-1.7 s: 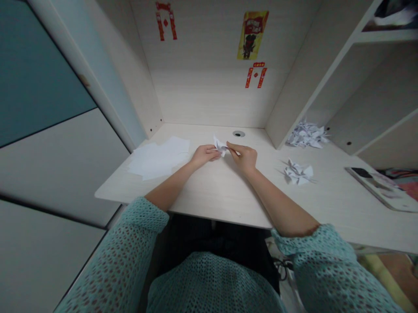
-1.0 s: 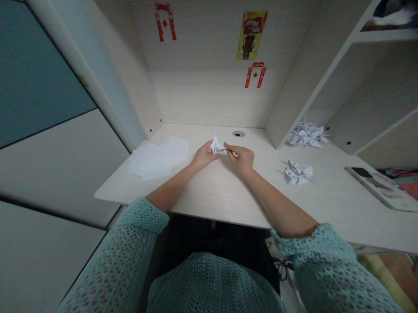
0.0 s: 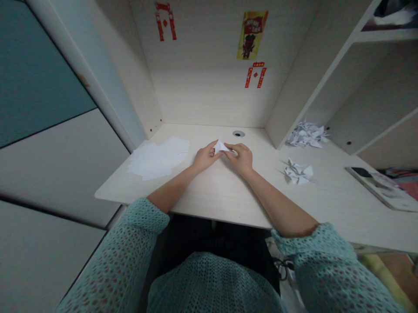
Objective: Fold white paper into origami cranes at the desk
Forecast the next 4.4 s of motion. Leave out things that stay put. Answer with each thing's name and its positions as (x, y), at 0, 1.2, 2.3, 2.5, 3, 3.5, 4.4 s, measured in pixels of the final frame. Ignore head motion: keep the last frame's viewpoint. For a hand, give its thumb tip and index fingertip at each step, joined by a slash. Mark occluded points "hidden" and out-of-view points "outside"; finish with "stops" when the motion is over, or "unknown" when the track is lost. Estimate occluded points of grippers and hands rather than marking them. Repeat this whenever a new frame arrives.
left hand: (223, 154)/(220, 141) (217, 146)/(218, 149) (218, 154)/(221, 142) (222, 159)/(222, 142) (220, 153)/(223, 144) (220, 153)/(227, 147) (219, 151)/(224, 148)
right hand: (224, 151)/(224, 145) (229, 145)/(226, 140) (223, 152)/(222, 149) (223, 152)/(222, 149) (222, 153)/(221, 150) (222, 152)/(221, 150) (220, 152)/(219, 153)

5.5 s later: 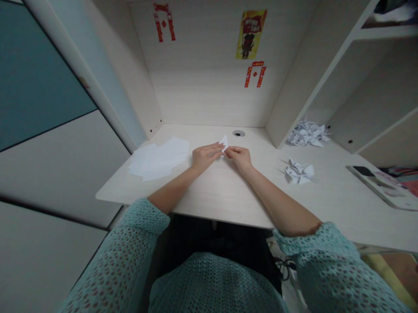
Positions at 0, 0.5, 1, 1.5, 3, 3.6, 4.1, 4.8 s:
partly folded white origami paper: (224, 144) (223, 144) (221, 146) (221, 149) (222, 154) stops
right hand: (225, 149)/(223, 150) (225, 149)/(224, 150) (222, 151)/(221, 149) (222, 154)/(226, 136) (223, 156)/(219, 149) (222, 156)/(219, 148) (224, 153)/(224, 148) (223, 155)/(222, 148)

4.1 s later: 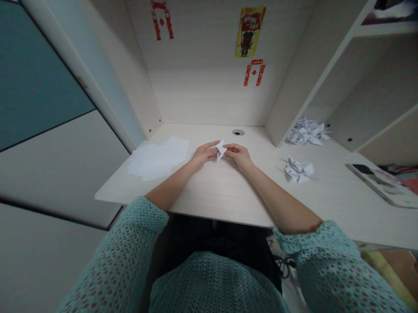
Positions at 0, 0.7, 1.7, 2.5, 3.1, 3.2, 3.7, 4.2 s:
left hand: (219, 150)/(219, 142) (221, 151)/(220, 141) (218, 152)/(221, 145) (221, 152)/(220, 142) (221, 149)/(219, 143) (221, 149)/(218, 142) (221, 151)/(220, 148) (221, 150)/(220, 152)

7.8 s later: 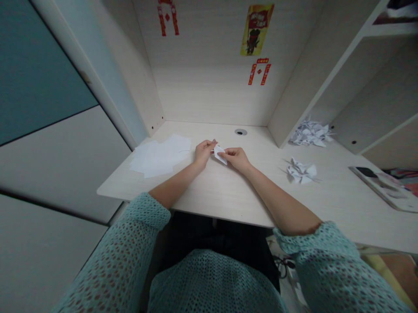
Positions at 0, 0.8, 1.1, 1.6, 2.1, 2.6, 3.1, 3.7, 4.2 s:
partly folded white origami paper: (219, 153) (223, 150) (224, 152) (224, 156) (225, 157) (224, 157) (224, 156) (224, 151) (226, 146)
left hand: (217, 140)/(214, 148) (222, 148)/(222, 149) (223, 150)/(222, 151) (226, 152)/(223, 156) (227, 155)/(225, 158) (226, 158)/(223, 161) (226, 154)/(224, 158) (225, 155)/(224, 152) (223, 150)/(218, 140)
right hand: (219, 154)/(221, 159) (225, 146)/(224, 152) (226, 148)/(226, 152) (224, 147)/(223, 153) (224, 146)/(226, 156) (241, 138)/(239, 142) (225, 148)/(225, 142) (229, 144)/(231, 141) (231, 138)/(236, 135)

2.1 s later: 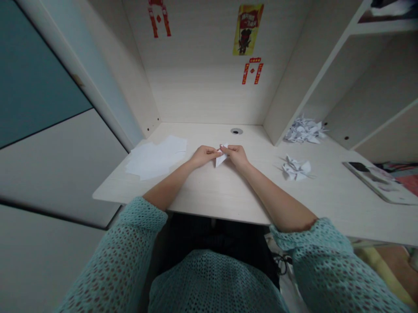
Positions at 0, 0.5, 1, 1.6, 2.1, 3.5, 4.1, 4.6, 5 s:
partly folded white origami paper: (221, 156) (220, 157) (220, 156) (220, 151) (222, 145) (219, 148) stops
left hand: (223, 154)/(221, 158) (222, 157)/(219, 161) (222, 154)/(220, 158) (221, 154)/(219, 151) (219, 150)/(214, 140) (216, 151)/(216, 148) (216, 152)/(217, 150) stops
right hand: (220, 146)/(222, 155) (236, 137)/(235, 141) (221, 148)/(221, 141) (224, 144)/(227, 140) (227, 137)/(231, 134) (219, 151)/(218, 149) stops

